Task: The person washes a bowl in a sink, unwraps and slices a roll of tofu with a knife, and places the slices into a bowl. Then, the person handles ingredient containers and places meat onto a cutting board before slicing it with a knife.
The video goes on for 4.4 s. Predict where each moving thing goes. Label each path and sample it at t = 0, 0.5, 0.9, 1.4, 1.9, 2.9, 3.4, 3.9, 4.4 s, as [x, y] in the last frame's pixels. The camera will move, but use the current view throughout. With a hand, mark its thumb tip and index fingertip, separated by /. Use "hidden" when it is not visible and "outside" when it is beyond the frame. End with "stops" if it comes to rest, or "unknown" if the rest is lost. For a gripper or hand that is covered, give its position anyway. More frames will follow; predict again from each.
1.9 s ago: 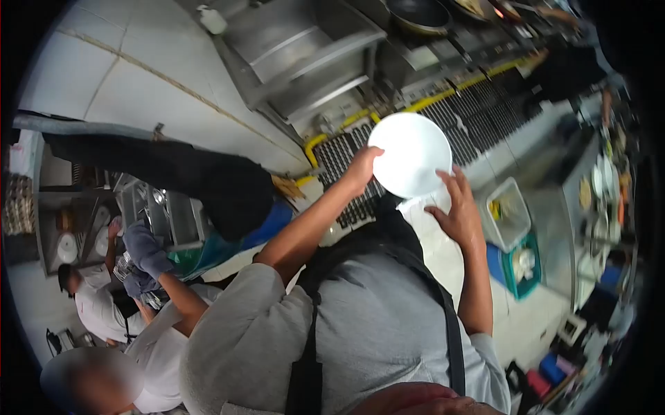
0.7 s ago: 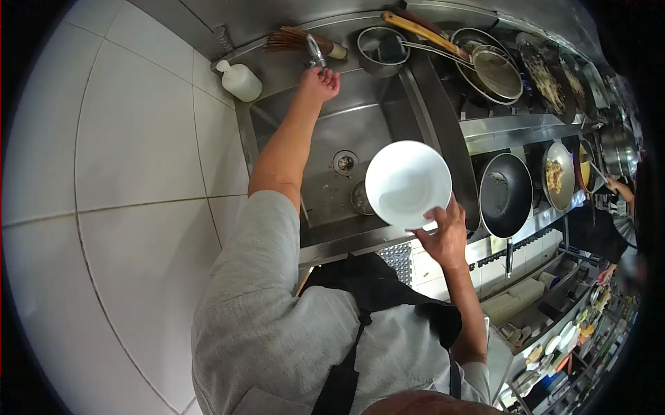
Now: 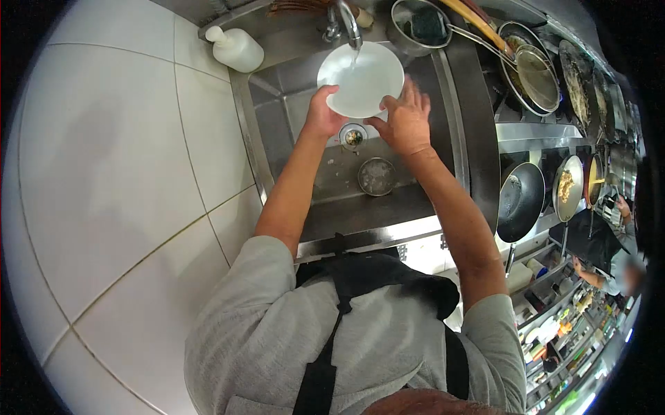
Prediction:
large white bowl: [361, 79] [359, 89] [358, 96] [358, 103] [353, 119] [490, 254] [508, 401] outside outside
left hand: [334, 82]/[350, 78] [361, 79]/[356, 66] [330, 67]/[349, 74] [346, 101]/[351, 103] [332, 125]/[328, 100] [413, 289]/[427, 290] [506, 397]/[518, 404] outside outside
right hand: [374, 120]/[387, 107] [360, 74]/[356, 77] [374, 70]/[367, 73] [351, 51]/[343, 52] [348, 63]/[348, 53] [437, 334]/[448, 328] [388, 369]/[390, 367] [366, 376]/[364, 374] [373, 380]/[370, 377]

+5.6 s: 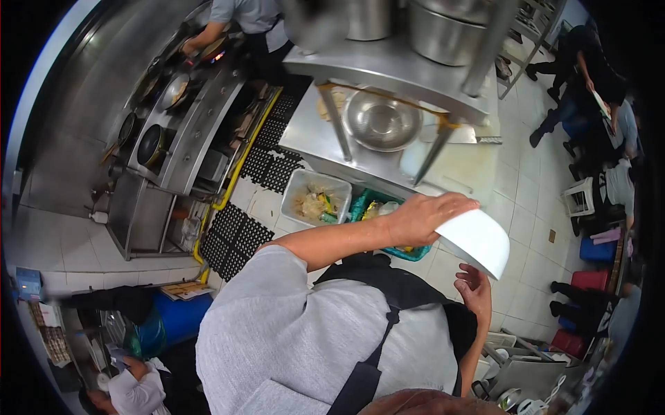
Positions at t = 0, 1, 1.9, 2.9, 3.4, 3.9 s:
large white bowl: [475, 241] [593, 195] [557, 91] [492, 68] [481, 69] [443, 60]
left hand: [442, 227]/[477, 203] [573, 198]/[584, 180] [545, 104]/[540, 83] [502, 87]/[491, 81] [494, 82]/[486, 86] [457, 70]/[451, 74]
right hand: [456, 281]/[465, 268] [564, 213]/[565, 205] [553, 107]/[550, 108] [500, 52]/[491, 48] [453, 35]/[448, 40] [453, 29]/[450, 32]

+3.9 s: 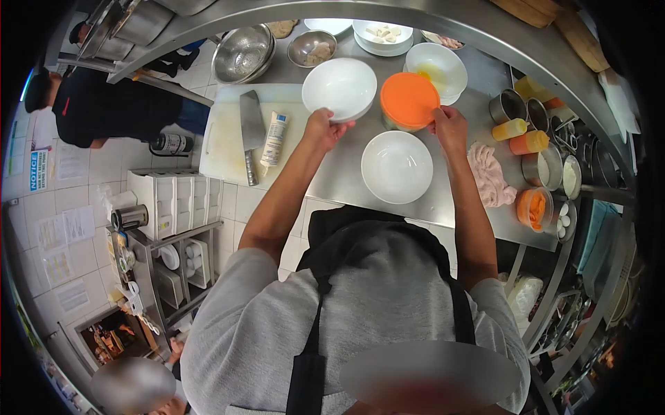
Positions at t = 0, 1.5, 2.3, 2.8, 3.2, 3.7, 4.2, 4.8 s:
large white bowl: [339, 89] [349, 70] stops
white bowl: [397, 167] [404, 109] [408, 104] stops
container with orange lid: [408, 102] [469, 124] stops
pink cloth: [489, 175] [475, 184] [377, 163] [397, 185] [377, 179] [453, 193] [488, 183] [486, 185]
left hand: [331, 113]/[338, 112] [381, 121]/[380, 117] [341, 175]/[341, 174] [317, 191]/[318, 182] [323, 202]/[329, 199] [328, 198]/[330, 192] [361, 202]/[347, 191] [357, 186]/[341, 180]
right hand: [434, 110]/[433, 110] [470, 186]/[476, 170] [372, 189]/[360, 167] [398, 208]/[403, 204] [372, 182]/[372, 167] [464, 198]/[465, 189] [495, 196]/[501, 190] [496, 185]/[500, 190]

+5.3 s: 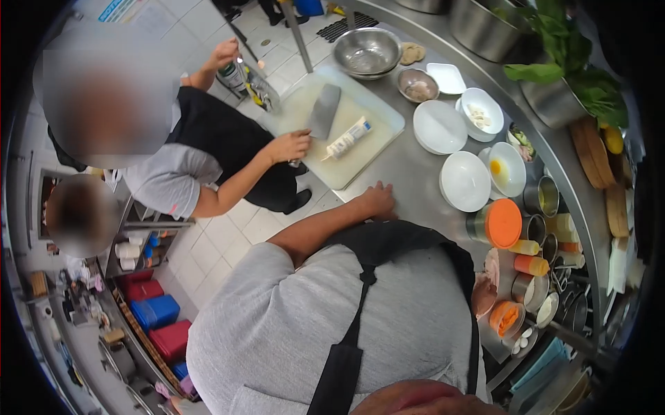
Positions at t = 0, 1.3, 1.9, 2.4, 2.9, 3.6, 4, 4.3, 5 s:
pink cloth: [489, 272] hidden hidden hidden hidden [479, 263] stops
steel cleaver: [322, 116] [317, 115] [336, 166] [396, 121] [414, 143] [349, 139] [348, 143] [348, 143] [333, 125]
tofu roll: [348, 138] [348, 138] [348, 138] [348, 138] [346, 130] [335, 132] stops
left hand: [394, 219]/[384, 203] [304, 141]/[306, 146] [338, 185]/[330, 181] [358, 198]/[354, 178] [341, 140]/[339, 127] [326, 146]/[325, 128] stops
right hand: [489, 278]/[489, 283] [476, 269]/[486, 264] [334, 154]/[330, 156] [395, 155]/[396, 159] [411, 183]/[414, 175] [363, 160]/[367, 154] [365, 167]/[370, 162] [363, 169]/[367, 166] [347, 149]/[353, 146]

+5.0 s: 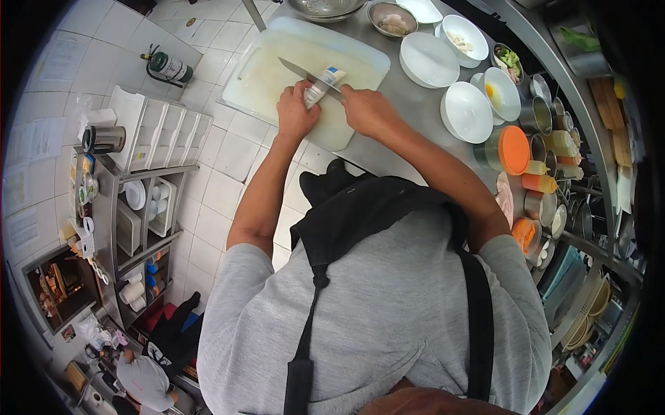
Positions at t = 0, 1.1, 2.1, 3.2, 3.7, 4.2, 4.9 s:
steel cleaver: [314, 80] [321, 88] [324, 123] [324, 123] [324, 123] [324, 123] [326, 117]
tofu roll: [322, 86] [319, 86] [274, 78] [203, 79] [159, 102] [167, 107] [173, 120]
printed plastic tofu wrapper: hidden hidden [285, 73] [195, 68] [141, 85] [153, 52] hidden
left hand: [314, 105]/[309, 85] [310, 104]/[302, 87] [280, 85]/[258, 60] [184, 77]/[204, 64] [136, 94]/[158, 81] [143, 95]/[165, 86] [157, 108]/[177, 100]
right hand: [348, 105]/[353, 100] [352, 112]/[351, 106] [318, 73]/[308, 75] [173, 58]/[185, 49] [131, 86]/[138, 80] [153, 51]/[153, 42] [363, 126]/[361, 114]

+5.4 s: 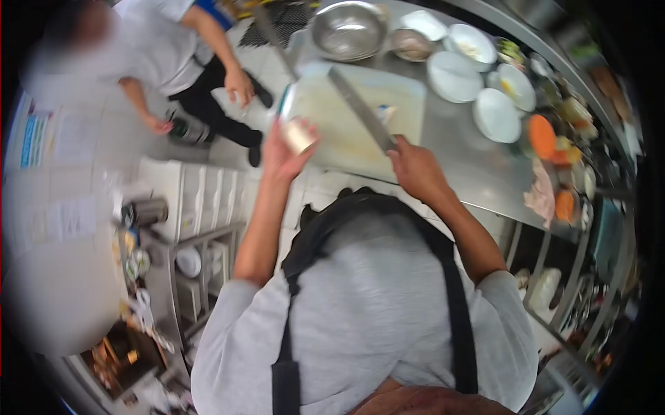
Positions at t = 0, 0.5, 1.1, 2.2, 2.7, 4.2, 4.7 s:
steel cleaver: [363, 111] [341, 113] [315, 110] [264, 148] [259, 140] [368, 155] [435, 173]
tofu roll: [297, 136] [315, 104] [290, 113] [241, 164] [243, 156] [255, 121] [440, 64]
left hand: [272, 118]/[298, 119] [288, 82]/[313, 84] [251, 96]/[288, 91] [217, 164]/[240, 145] [216, 157]/[240, 137] [251, 115]/[266, 102] [441, 60]/[446, 57]
right hand: [391, 155]/[394, 145] [374, 156]/[376, 143] [345, 148]/[346, 135] [283, 164]/[282, 155] [280, 160]/[278, 151] [406, 172]/[398, 161] [472, 204]/[471, 192]

